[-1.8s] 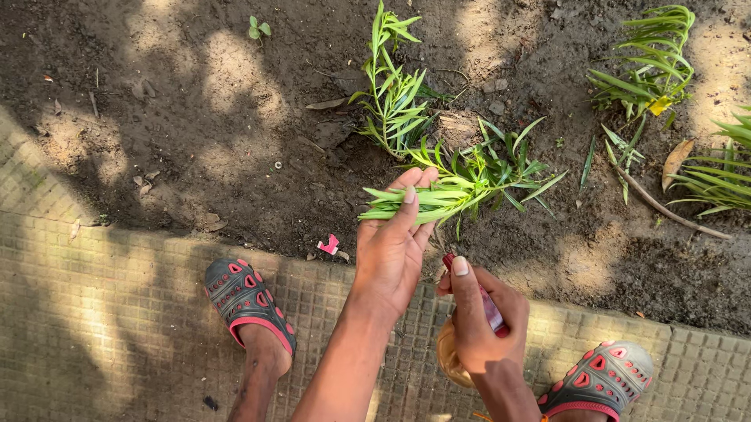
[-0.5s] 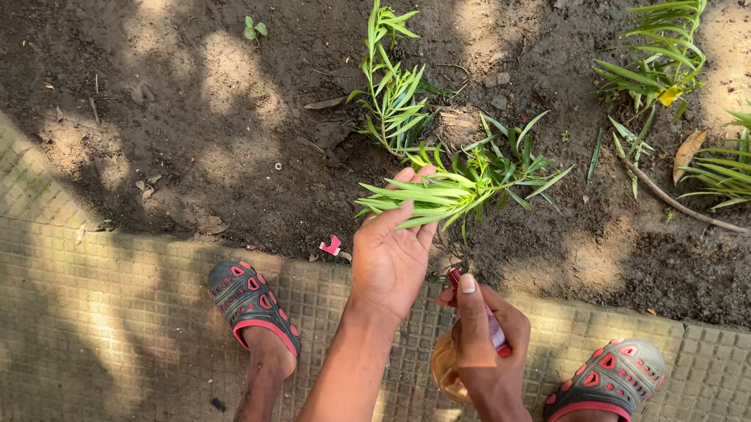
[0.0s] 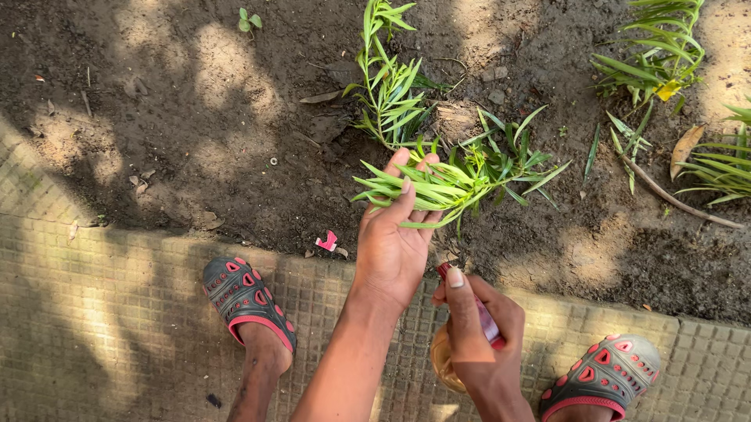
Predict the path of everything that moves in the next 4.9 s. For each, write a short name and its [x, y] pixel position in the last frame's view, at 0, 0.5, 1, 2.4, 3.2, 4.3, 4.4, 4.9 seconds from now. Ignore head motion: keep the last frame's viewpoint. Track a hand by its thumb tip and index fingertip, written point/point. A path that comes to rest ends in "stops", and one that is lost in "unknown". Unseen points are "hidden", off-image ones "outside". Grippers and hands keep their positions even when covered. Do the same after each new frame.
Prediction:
amber spray bottle with red and white trigger head: [468, 334] [475, 339] [472, 322] [503, 323] [501, 335] stops
leafy green plant branch: [428, 191] [430, 180] [431, 184] [432, 188] [433, 189] [423, 186] [423, 190] [423, 205]
left hand: [409, 186]/[405, 151] [404, 182]/[405, 147] [389, 171]/[412, 156] [404, 173]/[432, 158] [434, 195]/[428, 162] [427, 187]/[427, 167] [427, 191]/[429, 171] [451, 208]/[439, 211]
right hand: [454, 277]/[438, 304] [466, 287]/[443, 300] [458, 273]/[444, 284] [483, 255]/[471, 281] [485, 264]/[469, 281] [482, 271]/[471, 289] stops

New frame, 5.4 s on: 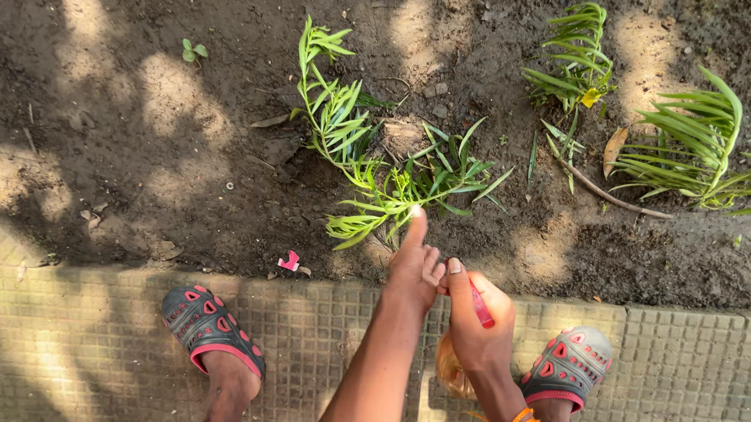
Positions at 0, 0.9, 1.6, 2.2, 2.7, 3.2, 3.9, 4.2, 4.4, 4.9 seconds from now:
amber spray bottle with red and white trigger head: [467, 331] [459, 312] [421, 303] [388, 311] [401, 304] [417, 303] [412, 298] [419, 300] [423, 302] [435, 311]
leafy green plant branch: [378, 213] [345, 177] [347, 197] [343, 211] [347, 208] [366, 204] [362, 203] [365, 204] [363, 203] [356, 210]
left hand: [420, 210]/[421, 240] [365, 177]/[361, 163] [342, 187]/[336, 170] [282, 186]/[337, 181] [310, 184]/[348, 177] [367, 182]/[372, 168] [348, 170]/[370, 166] [349, 170]/[370, 166] [345, 169]/[367, 166] [311, 169]/[343, 163]
right hand: [455, 269]/[441, 289] [444, 250]/[432, 275] [393, 247]/[390, 279] [352, 254]/[353, 281] [373, 242]/[368, 266] [399, 236]/[386, 262] [397, 233]/[382, 261] [403, 230]/[391, 266] [410, 231]/[398, 268] [419, 240]/[410, 274]

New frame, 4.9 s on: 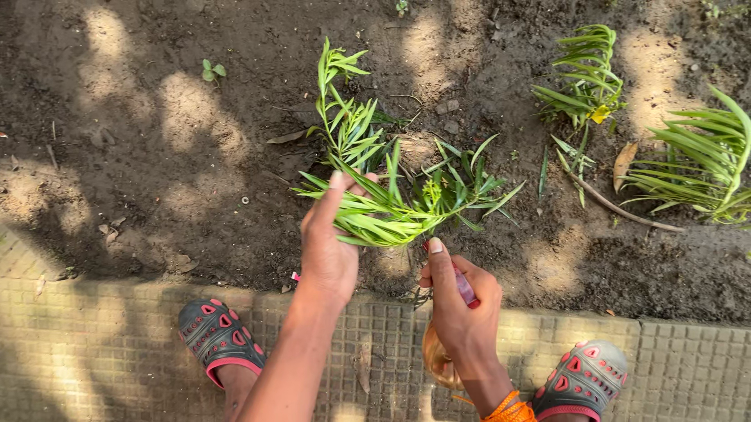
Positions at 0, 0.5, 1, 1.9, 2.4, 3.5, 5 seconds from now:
amber spray bottle with red and white trigger head: [452, 316] [471, 351] [493, 369] [534, 356] [596, 338] [543, 339] [554, 322]
leafy green plant branch: [378, 217] [387, 243] [395, 246] [411, 264] [411, 264] [418, 257] [426, 259]
left hand: [333, 179]/[361, 173] [283, 228]/[324, 230] [326, 271]/[358, 270] [345, 348]/[369, 326] [439, 257]/[447, 289] [432, 244]/[435, 229] [463, 245]/[451, 227]
right hand: [436, 247]/[426, 281] [457, 280]/[443, 303] [476, 301]/[463, 322] [502, 296]/[499, 316] [550, 293]/[553, 307] [500, 290]/[497, 308] [512, 267]/[506, 282]

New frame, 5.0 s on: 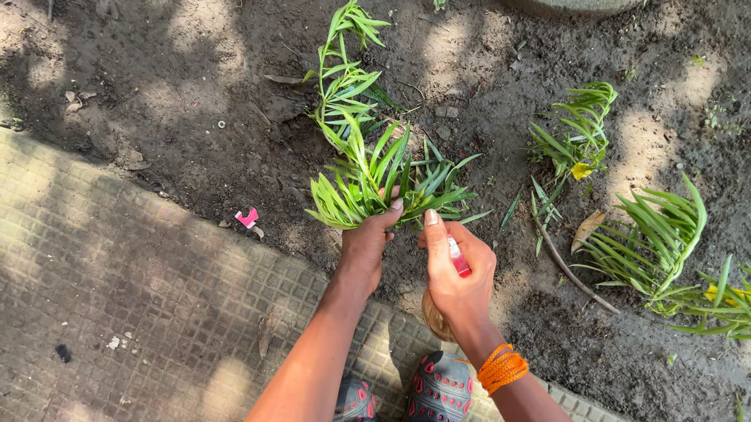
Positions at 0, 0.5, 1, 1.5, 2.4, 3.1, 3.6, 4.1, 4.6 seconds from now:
amber spray bottle with red and white trigger head: [449, 284] [450, 284] [458, 292] [473, 304] [449, 284] [444, 280] [442, 283] [443, 289] [455, 303]
leafy green plant branch: [361, 190] [363, 186] [359, 194] [345, 210] [356, 192] [363, 198] stops
left hand: [400, 205]/[397, 190] [403, 210]/[400, 199] [416, 217]/[384, 179] [396, 207]/[382, 221] [399, 194]/[399, 183] [414, 210]/[419, 199] [418, 222]/[425, 208] [418, 216]/[424, 206] [413, 206]/[415, 196]
right hand: [432, 218]/[423, 241] [422, 219]/[416, 239] [436, 227]/[430, 246] [451, 239]/[439, 259] [416, 225]/[418, 253] [417, 220]/[413, 242] [416, 220]/[411, 243] [416, 229]/[414, 255] [430, 241]/[428, 265]

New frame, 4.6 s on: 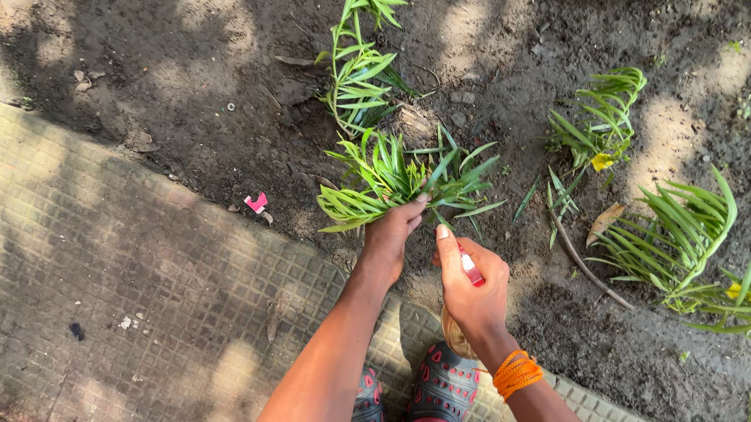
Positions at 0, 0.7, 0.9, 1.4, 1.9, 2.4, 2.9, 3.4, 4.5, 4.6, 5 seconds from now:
leafy green plant branch: [373, 188] [369, 185] [367, 185] [362, 191] [362, 192] [364, 190] [360, 193] [363, 199] [350, 200] stops
left hand: [424, 197]/[427, 186] [412, 190]/[418, 184] [414, 189]/[417, 183] [412, 188]/[413, 186] [408, 178]/[419, 179] [401, 171]/[411, 172] [400, 177]/[412, 182] [419, 193]/[415, 185] [427, 190]/[429, 218] [418, 187]/[419, 205] [416, 195]/[416, 182]
right hand: [440, 233]/[438, 256] [454, 231]/[446, 249] [457, 231]/[446, 249] [457, 239]/[445, 250] [445, 234]/[443, 260] [428, 238]/[428, 251] [444, 239]/[438, 258] [444, 241]/[437, 255] [458, 240]/[444, 255] [459, 240]/[446, 255] [449, 231]/[439, 249]

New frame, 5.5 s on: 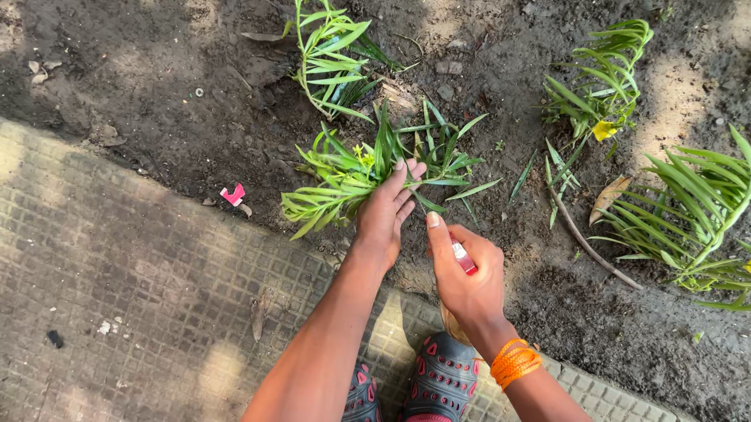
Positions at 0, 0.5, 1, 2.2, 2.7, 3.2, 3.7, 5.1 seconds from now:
left hand: [400, 164]/[416, 160] [396, 165]/[412, 160] [400, 168]/[407, 165] [387, 169]/[397, 165] [395, 173]/[406, 167] [391, 169]/[397, 165] [391, 170]/[397, 169] [389, 176]/[397, 178]
right hand: [431, 221]/[432, 249] [427, 225]/[429, 250] [429, 227]/[426, 248] [419, 236]/[418, 257] [414, 232]/[413, 247] [413, 230]/[415, 252] [418, 226]/[414, 246] [432, 215]/[423, 228]

